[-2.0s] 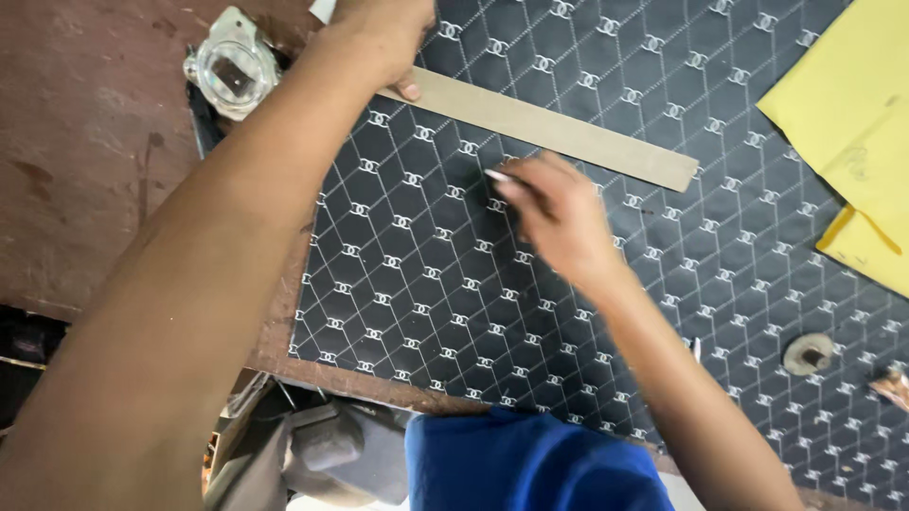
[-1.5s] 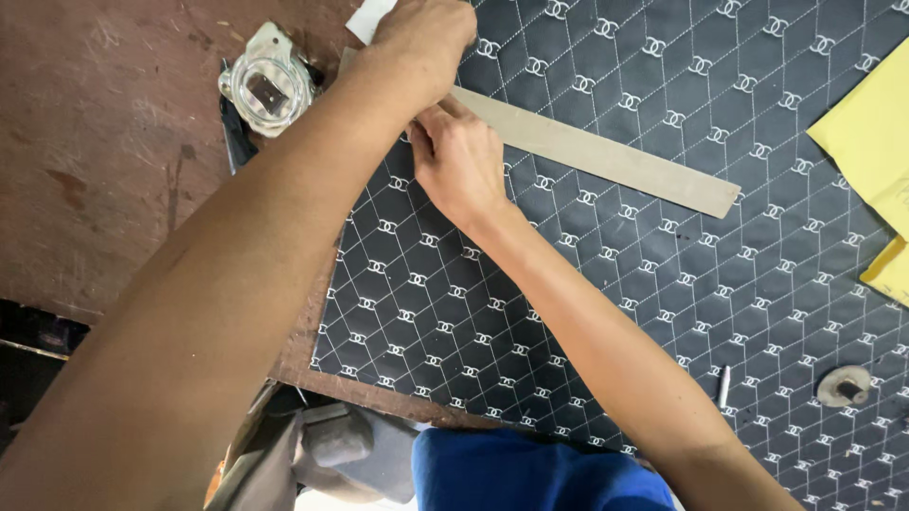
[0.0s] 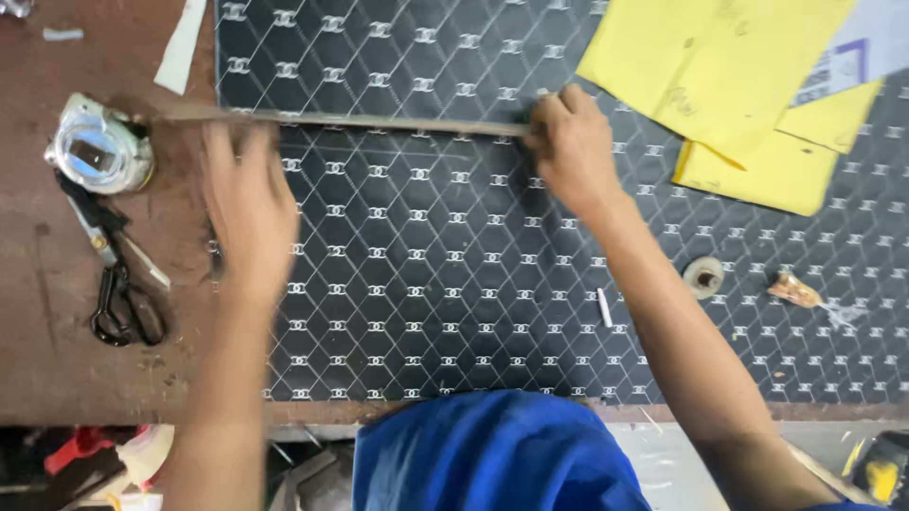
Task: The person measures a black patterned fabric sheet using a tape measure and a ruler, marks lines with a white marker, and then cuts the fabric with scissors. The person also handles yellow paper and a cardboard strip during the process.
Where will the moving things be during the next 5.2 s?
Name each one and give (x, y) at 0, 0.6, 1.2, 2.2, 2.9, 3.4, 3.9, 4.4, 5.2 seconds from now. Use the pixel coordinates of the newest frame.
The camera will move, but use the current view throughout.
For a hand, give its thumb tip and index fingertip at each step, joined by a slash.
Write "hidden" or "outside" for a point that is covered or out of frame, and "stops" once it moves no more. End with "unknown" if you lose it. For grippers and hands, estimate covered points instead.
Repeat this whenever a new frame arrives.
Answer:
long tan cardboard strip: (348, 122) (566, 241) (426, 272) (439, 276) (436, 275) (433, 280) stops
small white marker: hidden (594, 331) (465, 398) (470, 408) (467, 417) (458, 415) (449, 414) stops
left hand: (281, 172)/(277, 144) (375, 321)/(342, 287) (411, 252)/(404, 207) (439, 249)/(430, 192) (439, 254)/(431, 197) (435, 251)/(426, 196) (429, 249)/(424, 196) (427, 243)/(423, 191) (425, 297)/(431, 204)
right hand: (533, 143)/(538, 120) (580, 334)/(576, 323) (442, 410)/(449, 396) (423, 425)/(454, 404) (415, 430)/(453, 411) (407, 432)/(442, 414) (400, 436)/(433, 414) stops

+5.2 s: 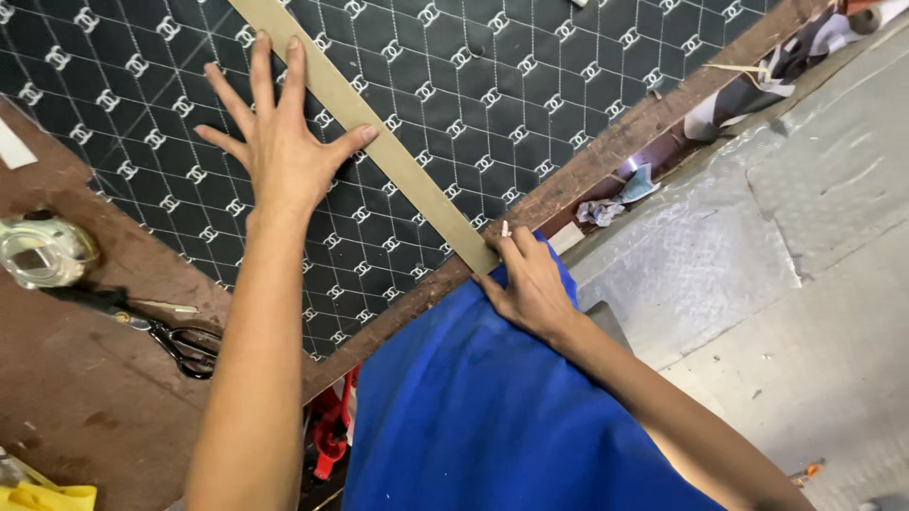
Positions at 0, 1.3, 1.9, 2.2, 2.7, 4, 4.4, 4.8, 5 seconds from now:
long tan cardboard strip: (362, 124) (343, 108) (331, 93) (350, 109) (348, 110) outside stops
small white marker: (506, 230) outside (440, 175) (505, 251) (488, 200) hidden outside outside outside
left hand: (381, 145)/(296, 48) (386, 143)/(305, 47) (387, 140)/(309, 46) (387, 141)/(306, 46) (371, 135)/(304, 77) (397, 199)/(355, 176) (416, 357)/(385, 366) (317, 373)/(297, 386) (197, 324)/(163, 348)
right hand: (477, 280)/(488, 240) (301, 14)/(298, 3) (459, 198)/(449, 184) (518, 265)/(512, 254) (466, 254)/(480, 212) outside outside (484, 53)/(457, 53) (444, 180)/(401, 165)

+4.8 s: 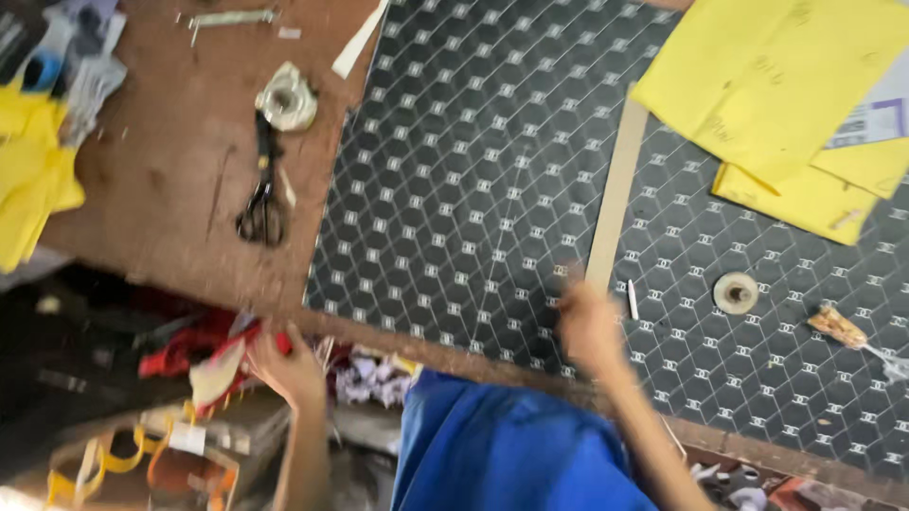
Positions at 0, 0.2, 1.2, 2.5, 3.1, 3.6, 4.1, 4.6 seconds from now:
black tailor scissors: (266, 182) (266, 182) (367, 271) (461, 396) (462, 398) (467, 374) (476, 355) (479, 340)
left hand: (291, 323)/(272, 315) (282, 223)/(250, 210) (364, 279)/(386, 278) (432, 354)/(435, 349) stops
right hand: (576, 300)/(565, 286) (490, 325)/(482, 293) (392, 309)/(384, 288) (445, 457)/(448, 432) (442, 456)/(447, 435) (449, 429)/(453, 410) (457, 406)/(463, 389) (466, 385)/(466, 373)

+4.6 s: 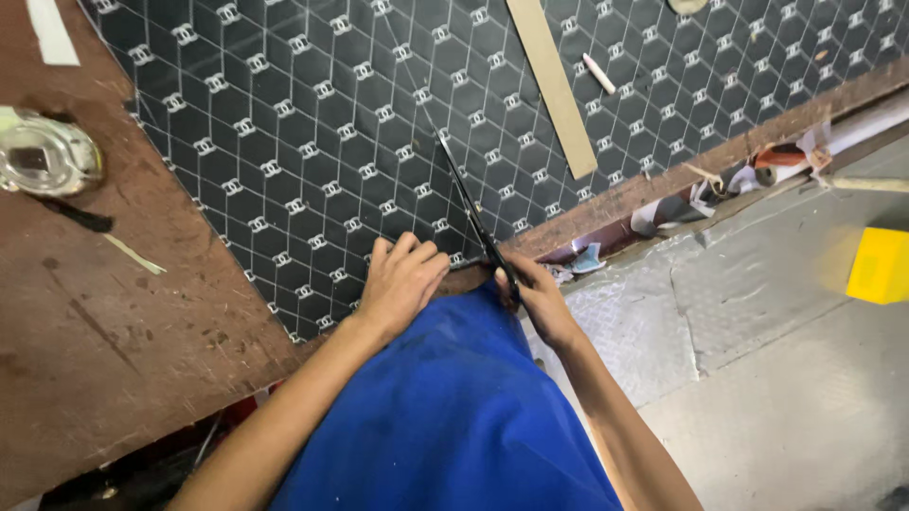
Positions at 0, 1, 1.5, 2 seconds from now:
black tailor scissors: (480, 224) (471, 199) (458, 173) (450, 155)
right hand: (499, 275)/(488, 264) (490, 250)/(479, 241) (478, 223)/(468, 217) (470, 203)/(462, 197)

